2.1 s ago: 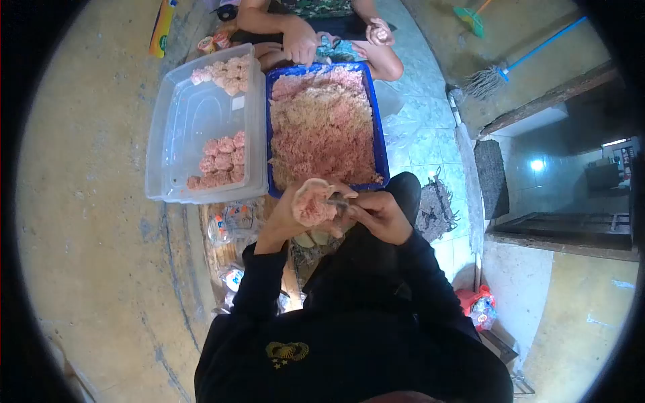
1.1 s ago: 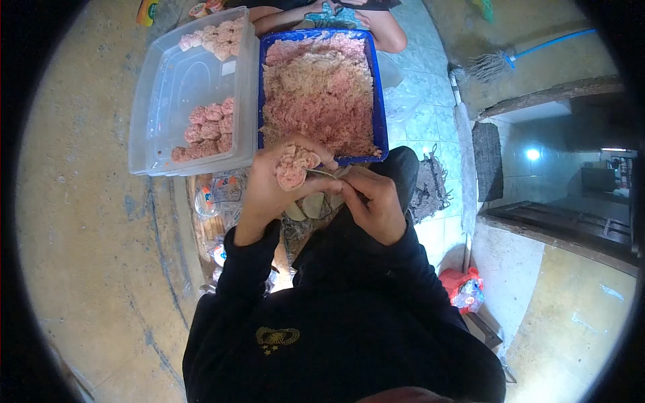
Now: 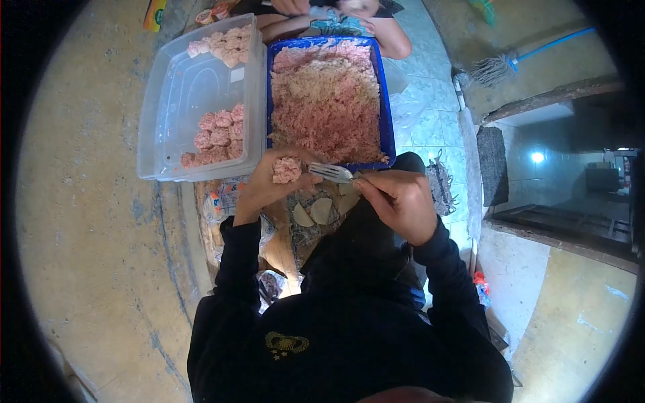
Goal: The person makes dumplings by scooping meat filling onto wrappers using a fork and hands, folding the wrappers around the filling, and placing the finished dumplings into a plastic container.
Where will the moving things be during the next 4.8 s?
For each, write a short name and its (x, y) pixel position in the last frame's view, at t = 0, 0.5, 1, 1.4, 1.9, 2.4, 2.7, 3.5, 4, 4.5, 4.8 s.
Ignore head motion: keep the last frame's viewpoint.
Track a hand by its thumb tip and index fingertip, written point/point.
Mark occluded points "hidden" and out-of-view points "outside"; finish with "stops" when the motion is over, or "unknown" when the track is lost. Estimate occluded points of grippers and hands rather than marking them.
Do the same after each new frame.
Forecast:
metal fork: (341, 175) (330, 178) (328, 171) (325, 173) (332, 171) (346, 176) (353, 193) (366, 182) (360, 181) (374, 179) (355, 184)
meat dumpling in round wrapper: (286, 169) (305, 169) (307, 165) (305, 164) (303, 169) (317, 169) (325, 175) (331, 176) (329, 170) (332, 165) (329, 165)
left hand: (318, 180)/(315, 164) (328, 183)/(319, 166) (333, 180)/(326, 164) (329, 168)/(316, 162) (331, 175)/(319, 167) (348, 186)/(344, 162) (357, 196)/(347, 179) (362, 191)/(355, 161) (359, 191)/(351, 166) (361, 171)/(351, 162) (363, 169)/(352, 157)
right hand: (356, 182)/(361, 183) (344, 183)/(359, 188) (347, 178)/(361, 180) (337, 177)/(351, 183) (350, 182)/(362, 190) (361, 183)/(372, 190) (373, 200)/(383, 201) (387, 193)/(392, 198) (378, 187)/(383, 200) (387, 191)/(387, 203) (379, 196)/(381, 209)

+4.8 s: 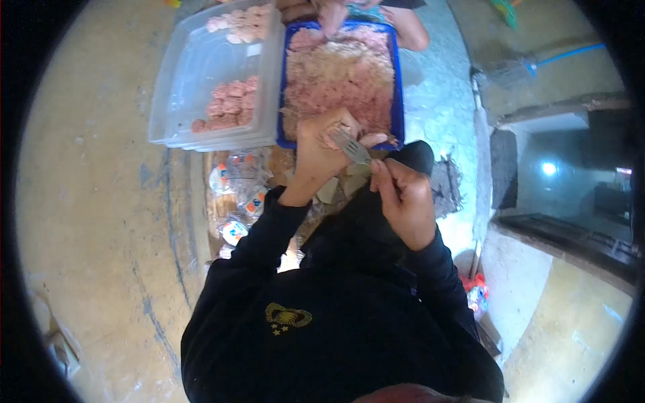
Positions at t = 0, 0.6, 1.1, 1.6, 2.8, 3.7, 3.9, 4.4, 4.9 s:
metal fork: (360, 154) (424, 163) (407, 169) (336, 110) (322, 129) (361, 139) (364, 142) (342, 149) (354, 154)
meat dumpling in round wrapper: (336, 136) (193, 107) (201, 111) stops
round dumpling wrapper: (328, 189) (328, 189) (328, 189) (328, 189) (299, 180) (317, 143) (332, 144) (333, 141) (324, 146)
left hand: (369, 143)/(359, 129) (190, 117)/(199, 93) (195, 123)/(209, 105) (218, 141)/(231, 108) (289, 175)/(295, 172) (323, 134)/(315, 130) (331, 136)/(332, 134) (321, 135)/(331, 130) (315, 140)/(325, 128)
right hand: (382, 168)/(384, 182) (434, 174)/(426, 189) (415, 177)/(413, 177) (342, 108)/(352, 112) (321, 130)/(327, 131) (374, 164)/(369, 141) (376, 171)/(371, 143) (357, 183)/(347, 153) (371, 160)/(365, 155)

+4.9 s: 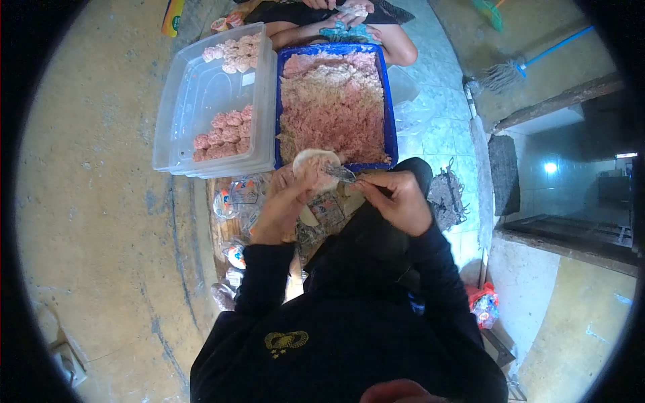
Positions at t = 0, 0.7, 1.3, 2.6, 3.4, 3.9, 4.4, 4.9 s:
metal fork: (346, 175) (336, 161) (332, 182) (323, 177) (324, 174) (323, 183) (346, 170) (336, 176)
round dumpling wrapper: (316, 170) (314, 152) (307, 179) (289, 170) (289, 164) (287, 163) (281, 152) (310, 161)
left hand: (307, 166)/(317, 153) (308, 148)/(319, 136) (326, 197)/(315, 144) (315, 183)/(323, 127) (311, 195)/(336, 153) (315, 188)/(321, 141) (313, 157)/(302, 154) (338, 146)/(318, 150)
right hand: (362, 180)/(355, 176) (350, 170)/(350, 171) (353, 193)/(351, 196) (339, 187)/(339, 186) (336, 186)/(338, 186) (337, 193)/(339, 193) (364, 185)/(360, 182) (348, 185)/(339, 200)

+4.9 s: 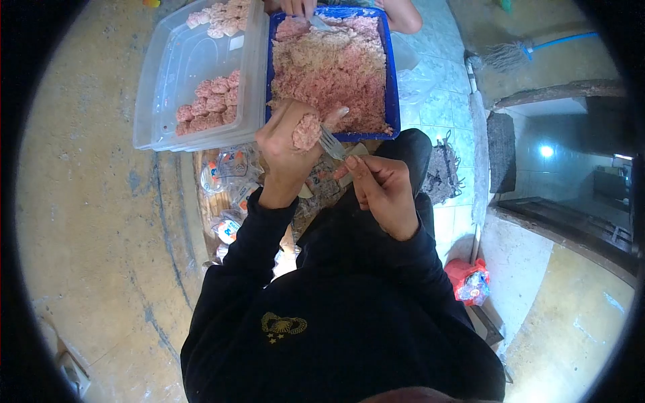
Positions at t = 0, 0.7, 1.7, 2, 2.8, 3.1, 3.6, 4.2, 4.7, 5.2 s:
metal fork: (336, 149) (392, 139) (352, 122) (379, 125) (353, 150) (346, 148) (348, 150) (345, 165) (372, 160) (401, 147)
round dumpling wrapper: (306, 132) (302, 122) (324, 123) (316, 127) (321, 138) (317, 140) (318, 141) (317, 146) (330, 147) (348, 147)
left hand: (339, 114)/(315, 120) (324, 120)/(308, 91) (346, 118)/(326, 102) (337, 138)/(320, 112) (342, 150)/(334, 137) (349, 156)/(339, 142) (343, 159)/(336, 138) (345, 175)/(339, 153) (360, 172)/(360, 150) (384, 183)/(385, 139)
right hand: (350, 160)/(339, 176) (400, 161)/(396, 140) (370, 144)/(361, 144) (395, 150)/(390, 122) (379, 167)/(383, 160) (372, 169)/(378, 157) (373, 169)/(375, 160) (376, 179)/(382, 176) (400, 183)/(402, 178) (425, 177)/(419, 178)

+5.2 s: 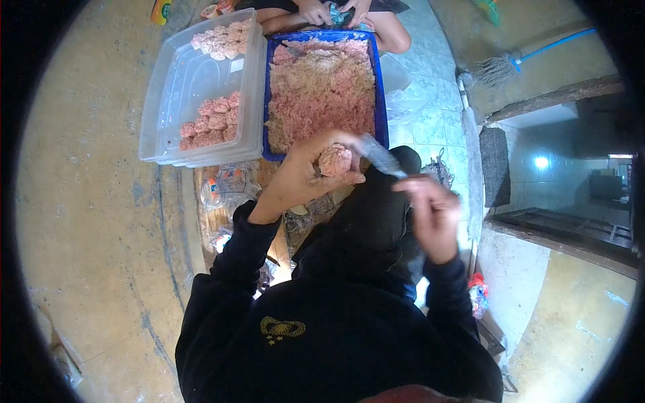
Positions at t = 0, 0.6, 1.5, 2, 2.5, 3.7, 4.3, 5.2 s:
metal fork: (383, 159) (371, 167) (375, 204) (385, 205) (324, 118) (312, 125) (310, 126) (315, 133)
round dumpling wrapper: (335, 160) (322, 167) (191, 111) stops
round dumpling wrapper: (299, 209) (299, 209) (299, 209) (299, 209) (299, 209) (271, 180) (289, 136) (271, 162)
left hand: (368, 191)/(368, 153) (355, 181)/(344, 162) (185, 124)/(198, 105) (182, 130)/(196, 112) (298, 214)/(309, 202) (271, 182)/(269, 178) (277, 138)/(285, 133) (274, 168)/(273, 156)
right hand: (407, 186)/(401, 187) (392, 193)/(388, 194) (392, 219)/(392, 221) (399, 220)/(398, 217) (327, 116)/(337, 118) (309, 130)/(321, 128) (329, 148)/(313, 127) (317, 117)/(318, 116)

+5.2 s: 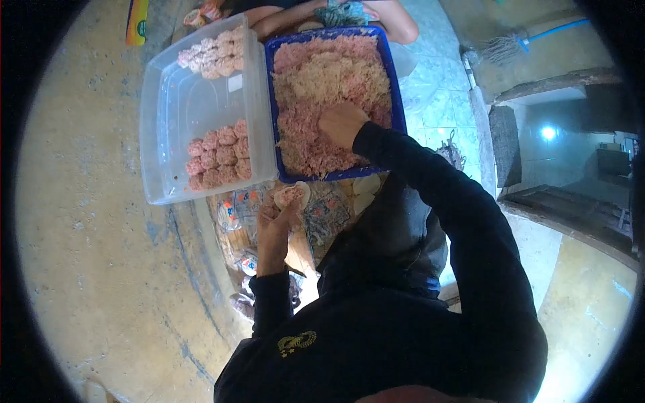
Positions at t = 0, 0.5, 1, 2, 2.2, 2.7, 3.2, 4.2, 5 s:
metal fork: (338, 163) (342, 168) (347, 175) (328, 145) (337, 176) (345, 178) (334, 173) (361, 188) (342, 204)
round dumpling wrapper: (292, 195) (307, 172) (302, 174) (292, 184) (306, 170) (310, 173) (304, 170) (320, 194) (311, 205)
left hand: (296, 200)/(292, 184) (297, 177)/(303, 165) (289, 177)/(296, 166) (281, 196)/(283, 183) (302, 180)/(301, 164) (309, 176)/(317, 159) (285, 179)/(296, 151) (341, 200)/(342, 172) (344, 252)/(364, 186)
right hand: (332, 131)/(332, 129) (353, 173)/(357, 170) (359, 184)/(362, 181) (343, 147)/(345, 143) (352, 180)/(356, 180) (359, 184)/(361, 178) (351, 180)/(351, 174) (373, 200)/(367, 202) (360, 218)/(363, 218)

